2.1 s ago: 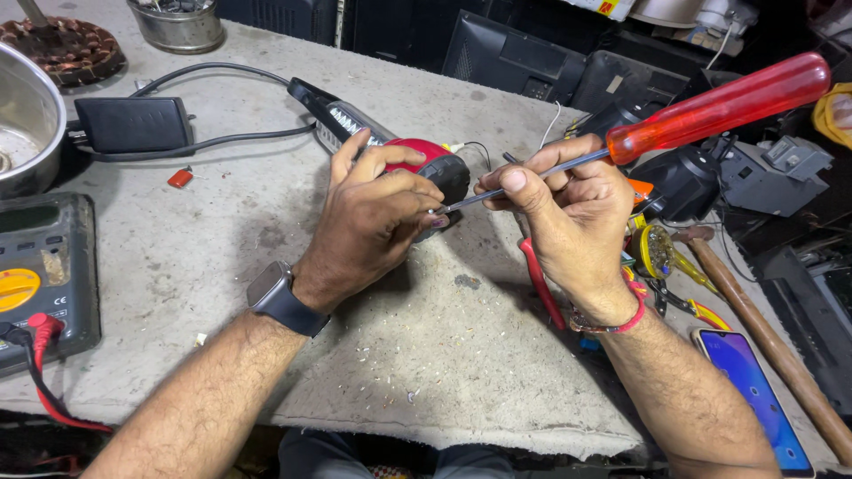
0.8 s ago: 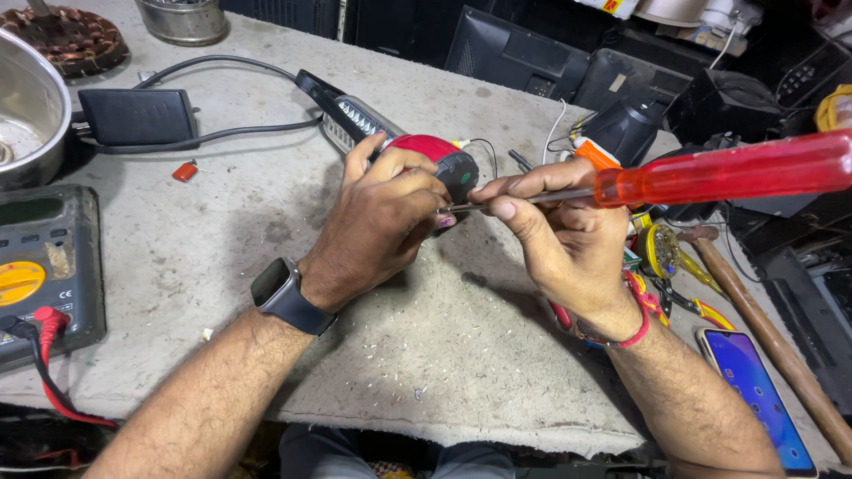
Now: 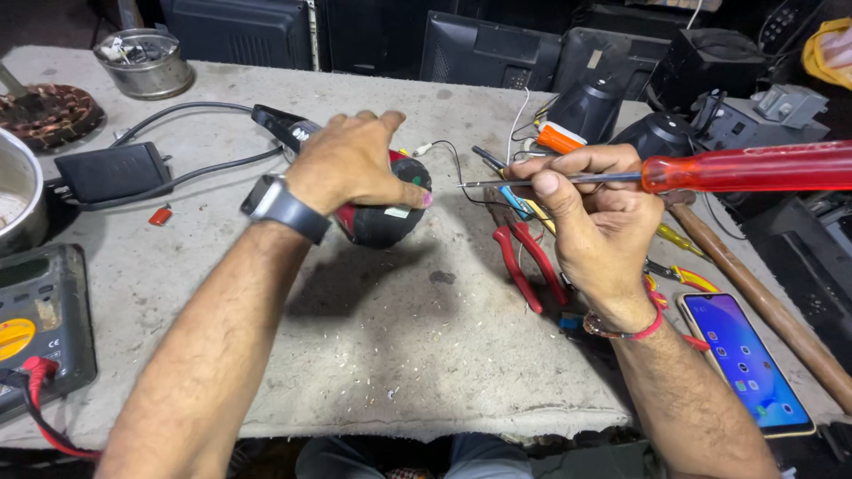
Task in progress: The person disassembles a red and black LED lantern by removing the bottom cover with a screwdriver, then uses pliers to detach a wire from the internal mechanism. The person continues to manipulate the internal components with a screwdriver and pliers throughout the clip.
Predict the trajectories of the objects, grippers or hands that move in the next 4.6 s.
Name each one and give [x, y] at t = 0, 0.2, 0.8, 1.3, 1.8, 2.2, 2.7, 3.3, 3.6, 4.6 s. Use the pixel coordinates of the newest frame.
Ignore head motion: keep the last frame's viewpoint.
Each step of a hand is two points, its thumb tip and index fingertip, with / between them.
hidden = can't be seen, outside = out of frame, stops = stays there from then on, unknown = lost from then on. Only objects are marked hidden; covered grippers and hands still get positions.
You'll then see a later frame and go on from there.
red and black LED lantern: [362, 184] [351, 178] [313, 130] [312, 132] [403, 191] [398, 210] [398, 207] [379, 201] [353, 194] [325, 176]
red-handled screwdriver: [666, 173] [677, 180] [711, 201] [757, 221] [735, 331] [651, 340] [620, 323] [573, 296] [576, 249] [516, 251]
small silver screw: [463, 185] [477, 183] [482, 177] [508, 174] [480, 201] [438, 203] [432, 197] hidden hidden hidden
left hand: [428, 207]/[393, 126] [415, 216]/[392, 169] [384, 214]/[328, 140] [417, 229]/[364, 134] [430, 212]/[392, 138] [434, 236]/[396, 169] [438, 242]/[398, 170] [434, 236]/[389, 168] [428, 213]/[381, 164] [388, 205]/[399, 177]
right hand: [546, 175]/[564, 164] [563, 177]/[581, 166] [604, 183]/[627, 174] [646, 196]/[676, 192] [615, 256]/[687, 278] [543, 259]/[557, 269] [501, 248]/[536, 255] [451, 226]/[472, 221] [452, 222]/[489, 207] [541, 287]/[565, 265]

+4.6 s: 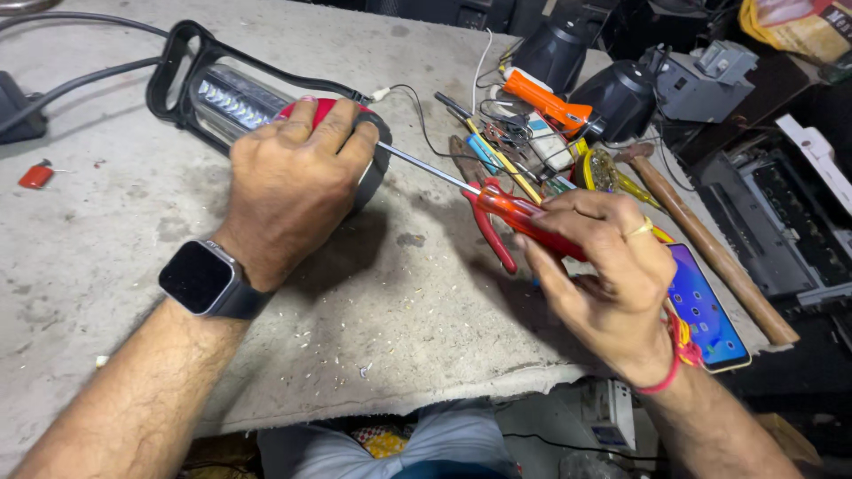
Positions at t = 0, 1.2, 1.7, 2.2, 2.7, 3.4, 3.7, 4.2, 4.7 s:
red and black LED lantern: [273, 117] [255, 117] [319, 131] [326, 136] [315, 136] [259, 119] [251, 126] [239, 129] [238, 125]
red-handled screwdriver: [495, 202] [525, 223] [515, 236] [516, 228] [514, 224] [512, 223] [526, 221] stops
left hand: [350, 153]/[362, 119] [379, 171]/[389, 128] [379, 185]/[386, 151] [380, 183]/[388, 147] [375, 177]/[385, 148] [380, 199]/[353, 77] [366, 200]/[310, 52] [362, 191]/[291, 54] [362, 191]/[292, 59]
right hand: [519, 239]/[547, 215] [515, 201]/[530, 219] [506, 203]/[515, 240] [540, 232]/[549, 208] [518, 235]/[529, 215] [518, 203]/[525, 224] [535, 222]/[555, 233] [522, 205]/[528, 238] [518, 207]/[523, 229]

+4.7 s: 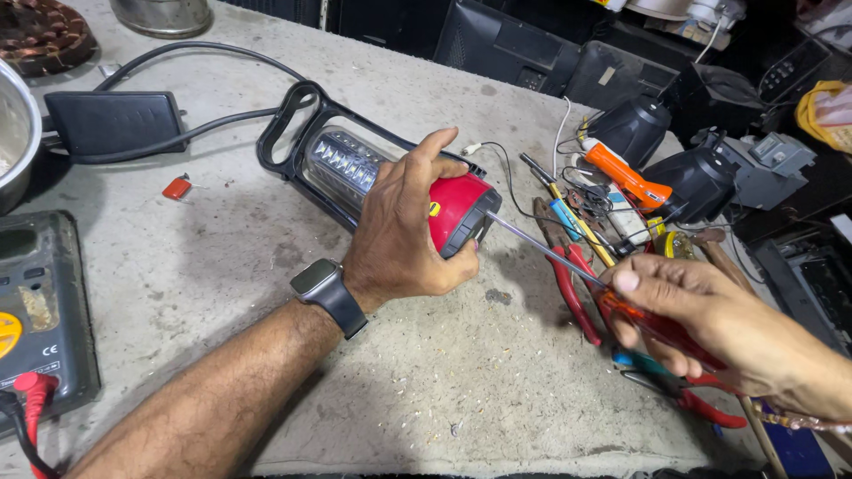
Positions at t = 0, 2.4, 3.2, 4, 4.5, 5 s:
red and black LED lantern: [379, 176] [432, 229] hidden hidden hidden [434, 222]
red-handled screwdriver: [612, 295] [577, 289] [581, 325] [578, 318] stops
smartphone with blue screen: [805, 442] [805, 442] [805, 442] [809, 420] [826, 428] hidden
left hand: [470, 248]/[448, 130] [443, 261]/[452, 200] unknown
right hand: [617, 285]/[612, 304] [607, 322]/[590, 294] [589, 358]/[607, 328] outside outside/[838, 436] outside/[716, 427]

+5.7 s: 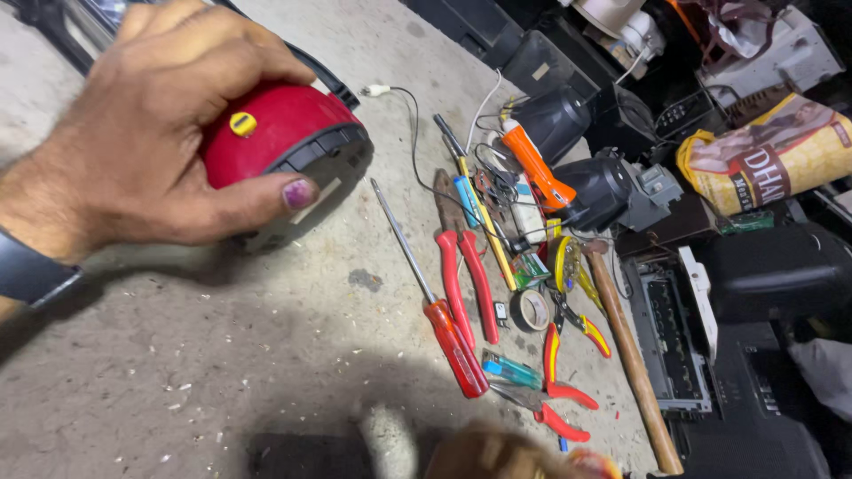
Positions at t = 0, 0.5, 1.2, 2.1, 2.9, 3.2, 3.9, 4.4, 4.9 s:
red and black LED lantern: [253, 133] [258, 139] [255, 153] hidden hidden hidden [268, 155] [263, 138] [345, 150]
small green box: [530, 269] [530, 269] [530, 269] [530, 269] [522, 278] [564, 211] [499, 194] stops
thin black cable with white plug: [414, 140] [414, 140] [401, 144] [347, 247] stops
left hand: [299, 199]/[287, 88] [284, 225]/[282, 88] [285, 217]/[272, 83] unknown
right hand: [488, 449]/[468, 331] [409, 246]/[448, 194] [517, 207]/[513, 199] [499, 237]/[502, 226] [523, 299]/[534, 246] [545, 226]/[571, 192] [526, 265]/[534, 254] [522, 249]/[532, 237] [616, 214]/[608, 205]

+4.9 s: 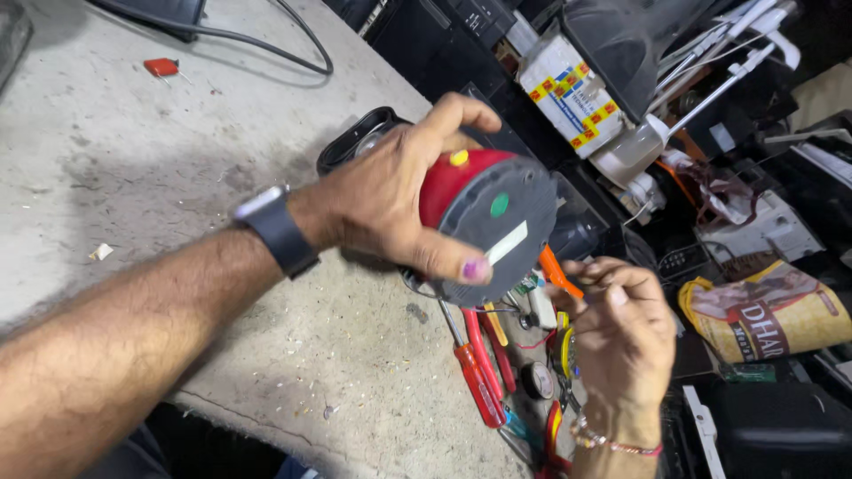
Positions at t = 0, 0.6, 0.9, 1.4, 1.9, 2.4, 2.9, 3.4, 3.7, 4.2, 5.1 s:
red and black LED lantern: [459, 206] [455, 200] [447, 209] [445, 194] [442, 193] [435, 184] [426, 177] [425, 183] [422, 174] [386, 168] [359, 161]
red-handled screwdriver: [465, 354] [465, 354] [465, 354] [465, 354] [465, 354] [465, 354] [465, 354] [465, 354] [465, 354] [472, 371] [504, 369]
small silver screw: hidden [551, 312] [537, 326] [533, 318] [540, 306] [502, 252] [436, 240] hidden hidden hidden hidden
left hand: [477, 277]/[491, 122] [461, 304]/[468, 138] [444, 332]/[480, 127] [432, 316]/[477, 117] [448, 304]/[485, 139] [460, 291]/[477, 133] [452, 288]/[486, 157] [449, 282]/[486, 162] [435, 268]/[477, 135] [392, 253]/[449, 153] [410, 254]/[439, 177]
right hand: [617, 295]/[612, 288] [568, 322]/[559, 310] [547, 332]/[547, 321] [542, 327]/[538, 316] [538, 307]/[541, 301] [498, 262]/[517, 231] [434, 261]/[448, 239] [422, 261]/[446, 242] [556, 279]/[573, 274] [469, 385]/[503, 392] [505, 389]/[525, 362]

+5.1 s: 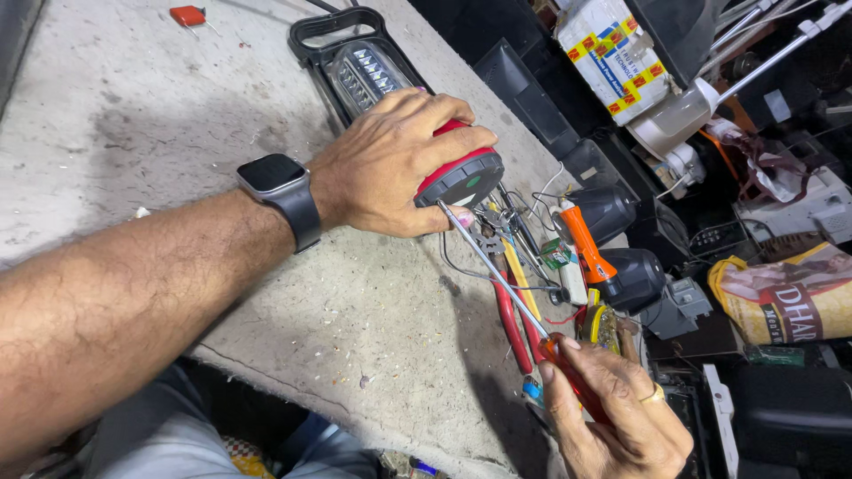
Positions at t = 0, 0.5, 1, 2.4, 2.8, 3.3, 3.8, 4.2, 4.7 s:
red and black LED lantern: [399, 117] [394, 123] [402, 134] stops
red-handled screwdriver: [551, 347] [546, 340] [540, 342] [547, 330] [552, 328] [547, 331] stops
left hand: [451, 220]/[488, 137] [469, 222]/[483, 144] [416, 263]/[489, 122] [456, 267]/[490, 146] [457, 265]/[489, 146] [454, 266]/[489, 147] [452, 268]/[487, 148] stops
right hand: [546, 365]/[571, 340] [539, 354]/[571, 338] [529, 354]/[555, 341] [555, 336]/[563, 339] [554, 332]/[566, 327] [554, 337]/[555, 331] [556, 337]/[558, 357] [555, 336]/[558, 341] [549, 342]/[546, 362]

